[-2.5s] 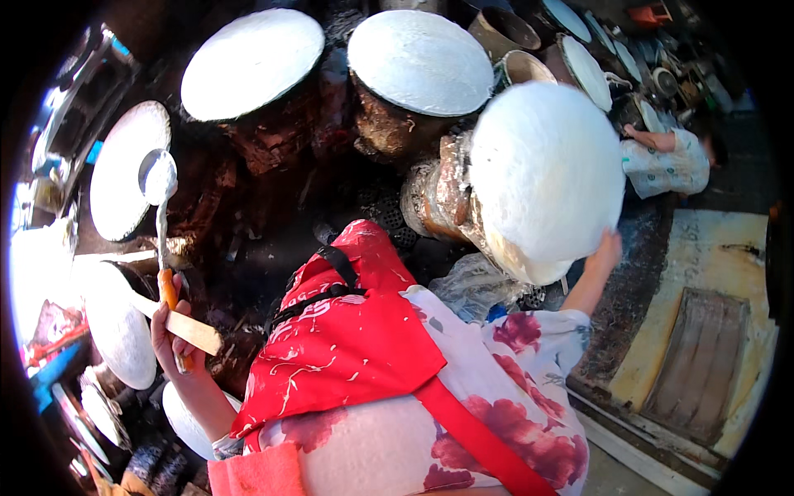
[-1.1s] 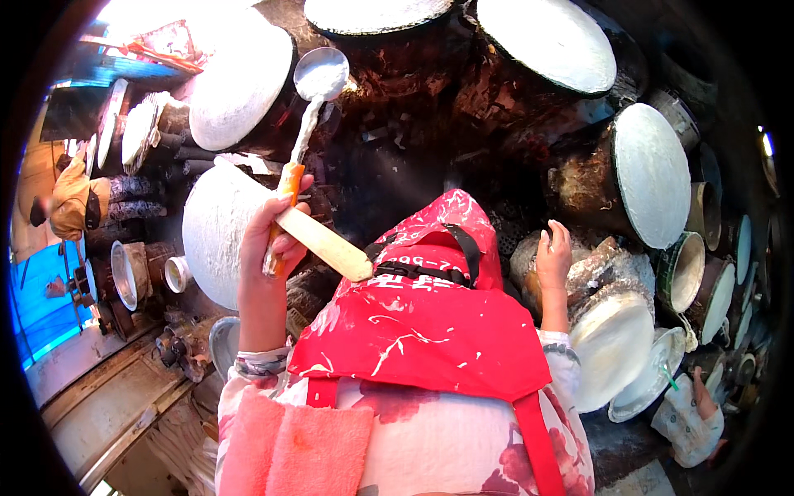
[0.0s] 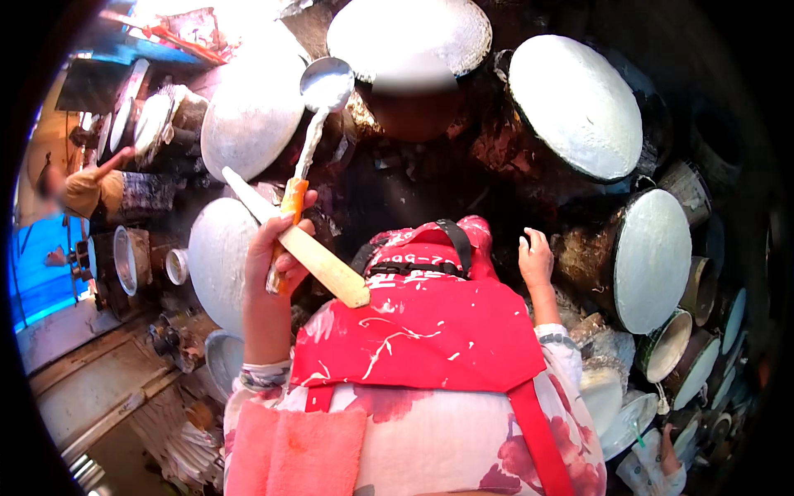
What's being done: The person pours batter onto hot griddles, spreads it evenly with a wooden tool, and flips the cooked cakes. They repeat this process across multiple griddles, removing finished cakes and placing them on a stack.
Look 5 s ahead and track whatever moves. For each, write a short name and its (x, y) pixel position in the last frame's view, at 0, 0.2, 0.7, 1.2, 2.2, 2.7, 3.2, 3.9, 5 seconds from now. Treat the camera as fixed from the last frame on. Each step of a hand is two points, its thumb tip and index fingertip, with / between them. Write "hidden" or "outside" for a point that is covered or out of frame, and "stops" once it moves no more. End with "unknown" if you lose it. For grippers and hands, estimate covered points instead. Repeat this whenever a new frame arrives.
metal ladle with orange handle: (305, 159) (299, 152) (275, 200) (268, 227) (289, 283) (283, 406) (269, 397) (266, 368) (243, 461)
long flat wooden spreader: (295, 239) (290, 241) (269, 273) (267, 301) (284, 329) (269, 298) (300, 277) (308, 304) (255, 326)
left hand: (284, 213)/(313, 192) (278, 215)/(306, 191) (260, 247)/(284, 226) (256, 277)/(279, 253) (323, 316)/(333, 305) (302, 413)/(299, 401) (282, 403)/(285, 398) (287, 381)/(283, 381) (265, 466)/(262, 459)
right hand: (527, 234)/(531, 225) (526, 226)/(529, 218) (506, 292)/(509, 286) (508, 262)/(511, 254) (361, 323)/(326, 292) (331, 298)/(335, 300) (352, 300)/(357, 293) (359, 324)/(368, 321) (306, 327)/(314, 328)

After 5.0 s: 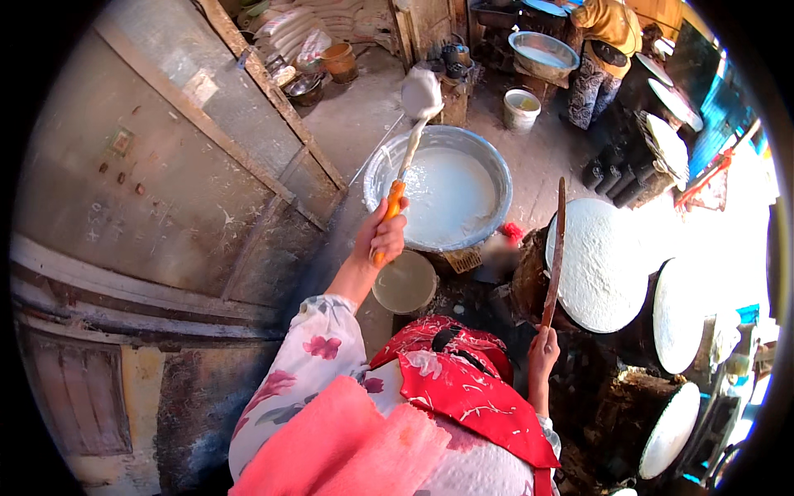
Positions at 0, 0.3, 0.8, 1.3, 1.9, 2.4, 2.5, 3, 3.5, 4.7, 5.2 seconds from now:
metal ladle with orange handle: (404, 165) (411, 176) (585, 212) (681, 459) (659, 460) (677, 441) (680, 437) (693, 406) (691, 402) (701, 396) (693, 384)
long flat wooden spreader: (555, 267) (566, 282) (604, 394) (616, 477) (628, 473) (646, 462) (655, 456) (651, 466) (666, 436) (669, 456) (666, 438)
left hand: (385, 197)/(405, 203) (417, 209)/(412, 214) (564, 231)/(564, 235) (670, 453)/(669, 454) (643, 457)/(658, 452) (663, 433)/(676, 435) (668, 428)/(679, 432) (678, 401)/(690, 402) (675, 393)/(690, 392) (674, 402)/(690, 390) (674, 397)/(679, 384)
right hand: (544, 328)/(535, 331) (550, 343)/(541, 344) (580, 406)/(580, 399) (606, 479)/(609, 471) (618, 469)/(617, 470) (631, 455)/(630, 461) (639, 452)/(638, 457) (639, 455)/(639, 460) (640, 440)/(644, 445) (652, 462)/(652, 461) (646, 460)/(653, 455)

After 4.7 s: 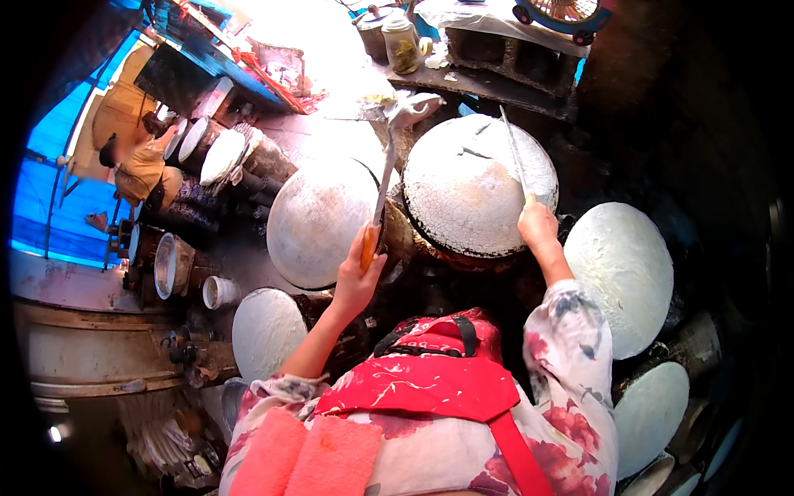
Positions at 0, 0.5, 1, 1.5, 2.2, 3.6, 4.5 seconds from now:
metal ladle with orange handle: (385, 186) (367, 210) (357, 238) (356, 250) (385, 254) (340, 272) (367, 263)
long flat wooden spreader: (519, 167) (487, 187) (473, 202) (480, 205) (493, 222) (464, 279) (495, 294)
left hand: (383, 259)/(368, 225) (375, 260)/(369, 240) (363, 285)/(361, 272) (364, 293)/(363, 281) (391, 301)/(382, 282) (344, 322)/(343, 298) (366, 308)/(373, 294)
right hand: (521, 206)/(525, 197) (516, 220)/(512, 203) (522, 229)/(513, 214) (543, 234)/(529, 218) (552, 251)/(542, 235) (452, 319)/(449, 314) (496, 323)/(489, 324)

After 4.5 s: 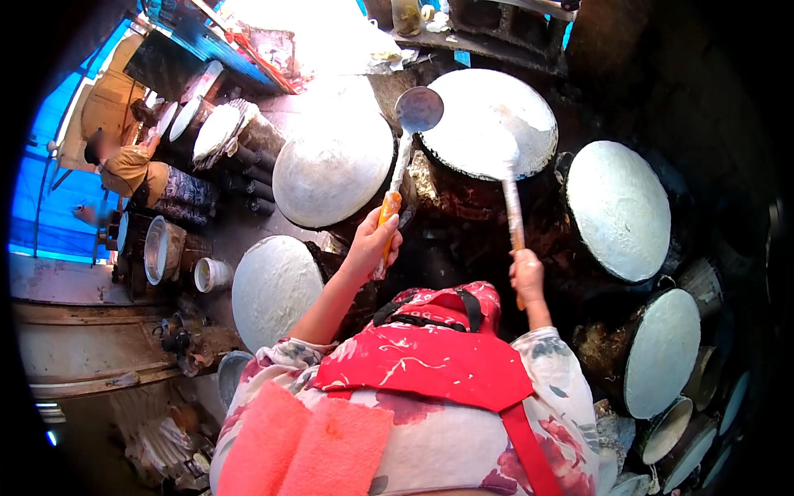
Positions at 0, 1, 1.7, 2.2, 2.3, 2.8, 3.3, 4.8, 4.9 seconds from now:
metal ladle with orange handle: (398, 174) (416, 180) (416, 178) (421, 185) (420, 182) (419, 175) (425, 165) (379, 141) (374, 140)
long flat wooden spreader: (514, 223) (552, 138) (547, 178) (513, 164) (545, 150) (508, 161) (484, 171) (507, 108) (500, 148)
left hand: (398, 218)/(402, 209) (412, 220)/(415, 214) (408, 218)/(417, 214) (412, 215)/(420, 215) (411, 215)/(419, 215) (416, 208)/(420, 209) (428, 199)/(426, 198) (367, 170)/(396, 154) (358, 173)/(388, 156)
right hand: (518, 252)/(510, 255) (551, 174)/(551, 178) (533, 214)/(540, 207) (518, 192)/(522, 187) (532, 186)/(534, 182) (530, 187)/(529, 182) (492, 206)/(497, 195) (517, 162)/(515, 155) (517, 171)/(517, 170)

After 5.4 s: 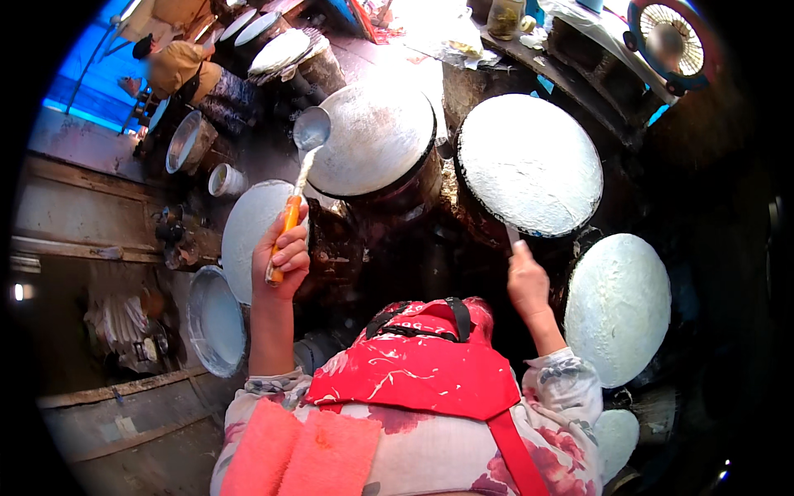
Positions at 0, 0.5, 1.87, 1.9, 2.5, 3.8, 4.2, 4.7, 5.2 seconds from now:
metal ladle with orange handle: (299, 187) (209, 255) (222, 344) (214, 344) (187, 365) (306, 146) (385, 129) (357, 113) (319, 125)
long flat wooden spreader: (512, 233) (499, 235) (386, 214) (377, 206) (335, 219) (427, 180) (427, 155) (395, 131) (404, 125)
left hand: (280, 216)/(304, 206) (212, 280)/(225, 265) (228, 355)/(229, 355) (220, 357)/(222, 357) (190, 370)/(193, 368) (294, 169)/(316, 161) (389, 162)/(383, 145) (357, 151)/(346, 129) (326, 162)/(311, 143)
right hand: (513, 261)/(517, 249) (499, 273)/(503, 260) (399, 269)/(406, 257) (393, 265)/(399, 253) (357, 269)/(360, 258) (428, 206)/(426, 200) (420, 189)/(425, 182) (396, 166)/(402, 161) (401, 153)/(406, 150)

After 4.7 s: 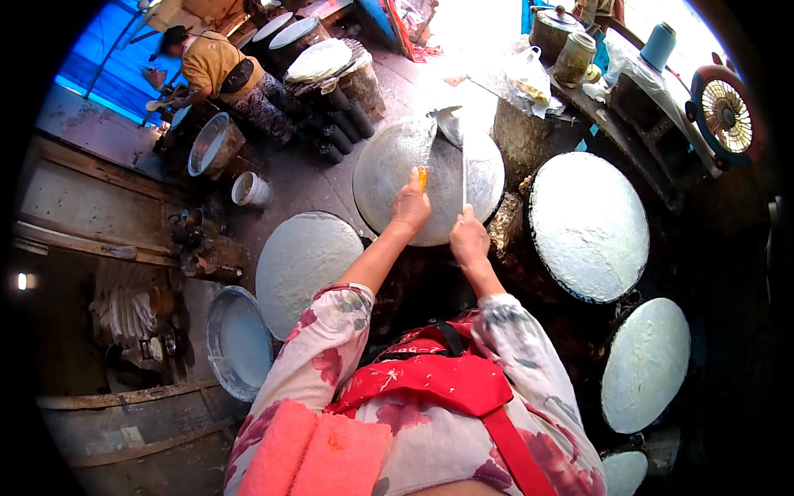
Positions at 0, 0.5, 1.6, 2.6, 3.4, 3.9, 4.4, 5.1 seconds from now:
metal ladle with orange handle: (426, 154) (382, 160) (345, 207) (324, 247) (333, 259) (343, 260) (343, 281) (289, 290)
long flat wooden spreader: (465, 180) (474, 174) (462, 152) (416, 192) (433, 208) (455, 182) (445, 241) (409, 261)
left hand: (423, 195)/(412, 169) (387, 202)/(371, 179) (357, 246)/(347, 231) (335, 278)/(337, 278) (346, 285)/(346, 281) (355, 295)/(350, 284) (339, 329)/(326, 301) (293, 330)/(301, 318)
right hand: (465, 219)/(468, 213) (470, 205)/(473, 201) (475, 178)/(475, 170) (476, 198)/(462, 188) (493, 206)/(483, 199) (507, 212)/(499, 204) (463, 302)/(460, 294) (421, 304)/(423, 303)

